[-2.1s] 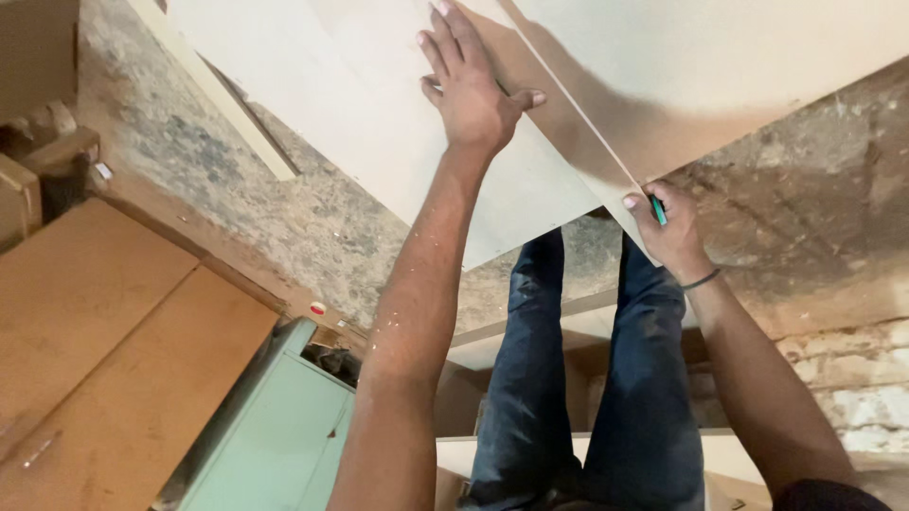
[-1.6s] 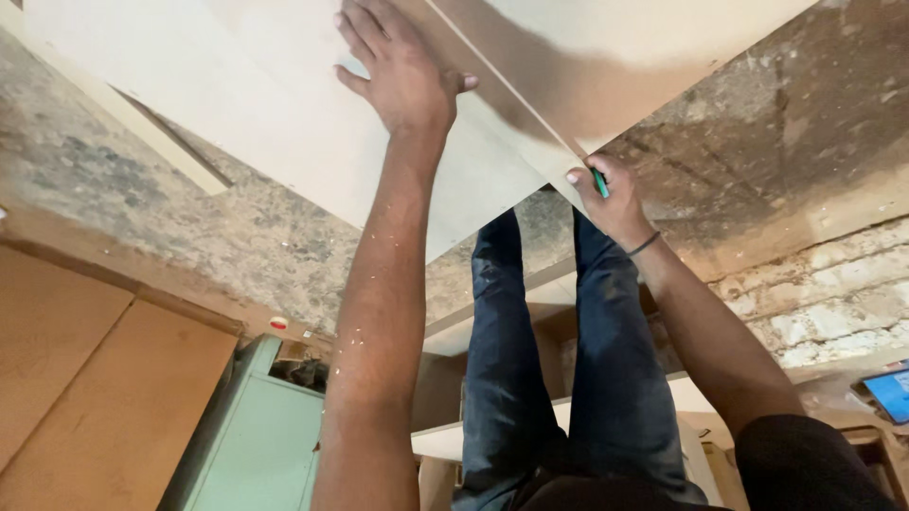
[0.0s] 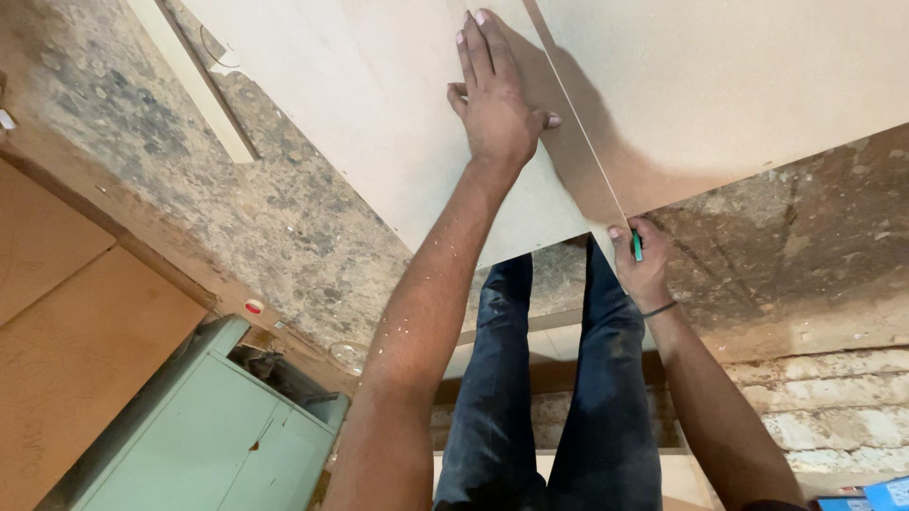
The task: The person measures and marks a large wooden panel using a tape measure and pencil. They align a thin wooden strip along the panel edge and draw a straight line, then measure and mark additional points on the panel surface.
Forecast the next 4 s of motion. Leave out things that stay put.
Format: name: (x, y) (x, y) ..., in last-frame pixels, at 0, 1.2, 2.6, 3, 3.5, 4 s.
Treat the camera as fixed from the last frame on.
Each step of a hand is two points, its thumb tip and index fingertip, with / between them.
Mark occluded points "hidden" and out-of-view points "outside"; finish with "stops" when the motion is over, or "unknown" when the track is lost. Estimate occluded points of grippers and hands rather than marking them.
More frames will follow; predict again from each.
teal pen: (636, 244) outside (633, 255) (779, 375) outside hidden
thin wooden strip: (565, 131) (575, 130) (540, 143) (573, 31) outside outside
left hand: (556, 115)/(483, 17) (526, 73)/(491, 12) (521, 105)/(470, 43) (544, 348)/(493, 307) (428, 347)/(382, 307) (410, 382)/(374, 333)
right hand: (609, 219)/(615, 219) outside (605, 240)/(607, 240) (732, 350)/(740, 335) outside/(806, 508) (836, 430)/(799, 395)

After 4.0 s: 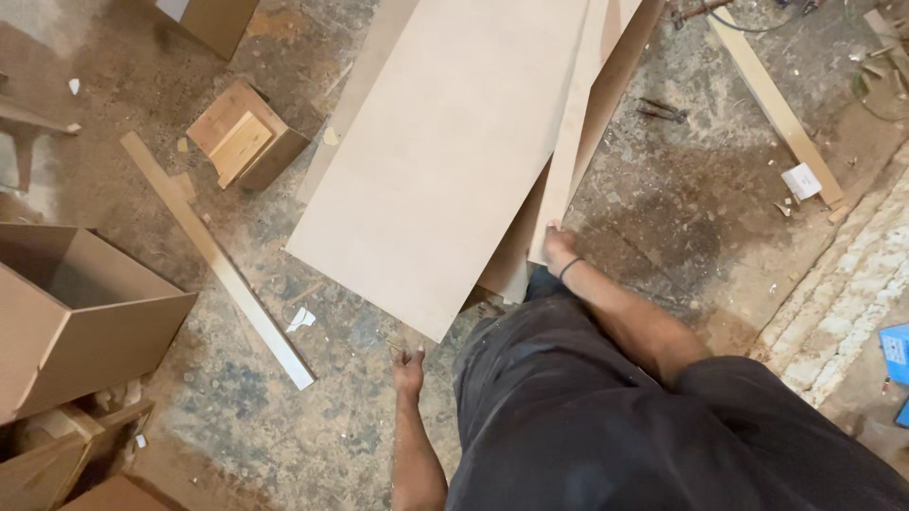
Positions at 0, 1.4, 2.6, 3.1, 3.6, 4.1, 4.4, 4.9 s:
teal pen: hidden (788, 231) outside outside outside hidden hidden hidden
thin wooden strip: (578, 92) (559, 80) stops
left hand: (425, 338)/(403, 340) (588, 173)/(555, 171) (774, 46)/(727, 69) outside/(821, 12) outside outside outside outside
right hand: (545, 211)/(544, 219) (765, 208)/(757, 216) outside outside outside outside outside outside

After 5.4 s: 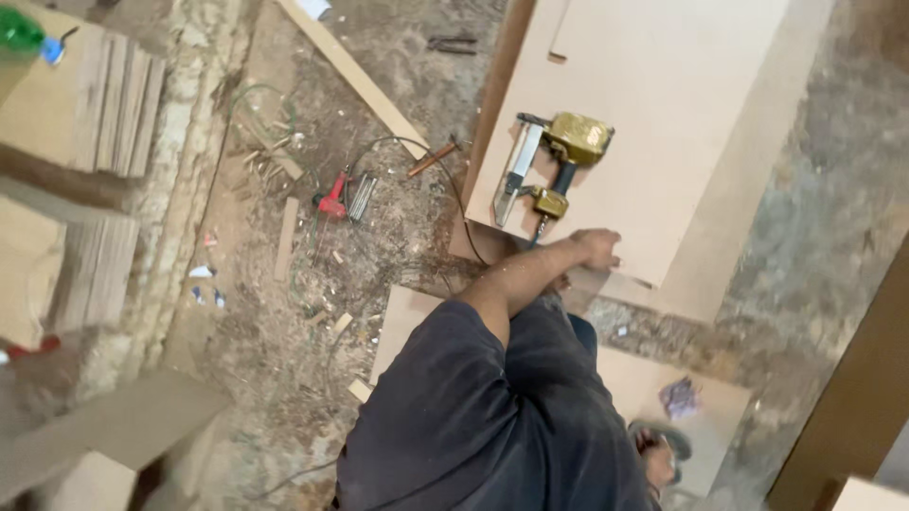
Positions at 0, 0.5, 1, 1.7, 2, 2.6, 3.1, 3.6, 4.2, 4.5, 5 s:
teal pen: hidden hidden hidden hidden hidden hidden hidden hidden hidden (365, 487) outside
blue and white tape measure: (53, 50) (53, 50) (53, 50) (53, 50) (53, 50) (56, 49) (90, 73) (209, 212) (290, 371) (377, 460) (572, 484)
left hand: (629, 267)/(626, 235) (483, 287)/(465, 285) (469, 411)/(450, 414) (275, 261)/(268, 270) (192, 260)/(193, 267) (230, 214)/(255, 234) (220, 190)/(247, 214) (294, 211)/(328, 223) (387, 226)/(408, 207) (401, 297)/(412, 273) (544, 424)/(557, 397)
right hand: (644, 402)/(639, 403) (667, 344)/(664, 345) (633, 339)/(635, 340) (436, 204)/(443, 204) (289, 109)/(294, 102) (53, 64)/(30, 50) (67, 78)/(55, 82) (204, 221)/(208, 233) (288, 394)/(304, 392) (392, 481)/(394, 472) (597, 494)/(594, 481)

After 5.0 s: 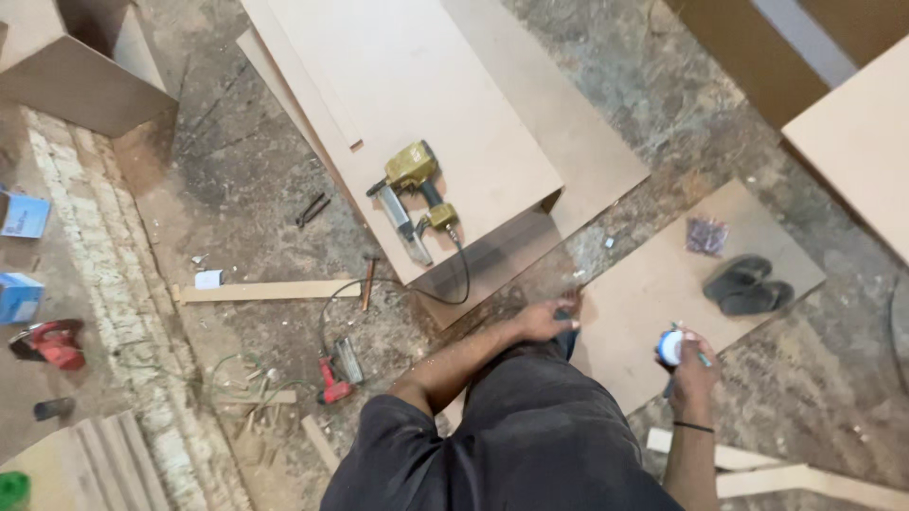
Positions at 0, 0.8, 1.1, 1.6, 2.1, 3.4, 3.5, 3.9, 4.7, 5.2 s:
teal pen: (702, 358) outside outside hidden hidden (450, 26) (447, 59) (421, 74) stops
blue and white tape measure: (672, 348) outside outside outside outside outside outside outside (543, 10) (538, 16)
left hand: (588, 324)/(581, 301) (607, 17)/(608, 17) outside outside outside outside outside (549, 20)/(550, 23) (539, 51)/(545, 49) (539, 53)/(544, 54)
right hand: (688, 329)/(678, 325) outside/(606, 5) outside outside outside (440, 13)/(443, 16) (445, 43)/(448, 49) (431, 68)/(428, 71) stops

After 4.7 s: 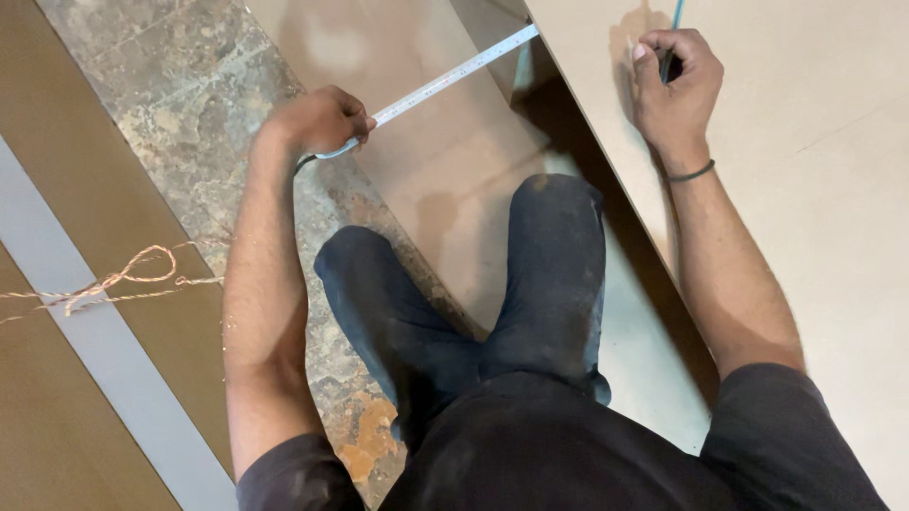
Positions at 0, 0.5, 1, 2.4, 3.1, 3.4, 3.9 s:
teal pen: (675, 26) (662, 29) (654, 46) (666, 59) stops
blue and white tape measure: (338, 142) (345, 122) (396, 97) (492, 78) (494, 78) (495, 78) (501, 75)
left hand: (371, 125)/(361, 139) (369, 113)/(361, 121) (418, 87)/(404, 95) (495, 74)/(494, 78) (492, 79)/(493, 81) (488, 79)/(494, 81) (502, 72)/(496, 77)
right hand: (643, 47)/(645, 46) (634, 57)/(635, 52) (626, 68)/(629, 61) (634, 86)/(638, 87) stops

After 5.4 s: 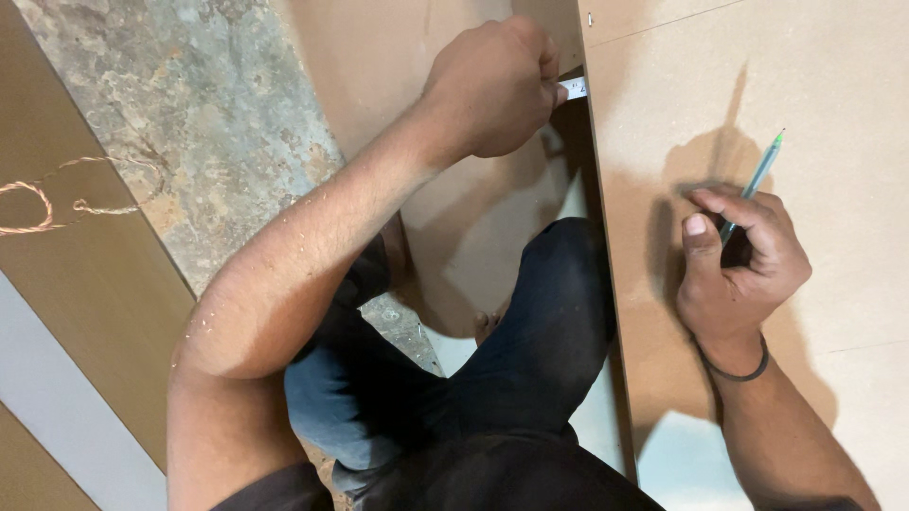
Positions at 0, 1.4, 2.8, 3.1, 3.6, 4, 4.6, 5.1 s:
teal pen: (754, 185) (723, 179) outside outside outside outside outside outside
blue and white tape measure: (548, 94) (356, 117) outside outside outside outside outside outside
left hand: (563, 88)/(541, 101) (388, 116)/(354, 94) outside outside outside outside outside outside
right hand: (693, 211)/(701, 195) (674, 198)/(682, 182) outside outside outside outside outside outside

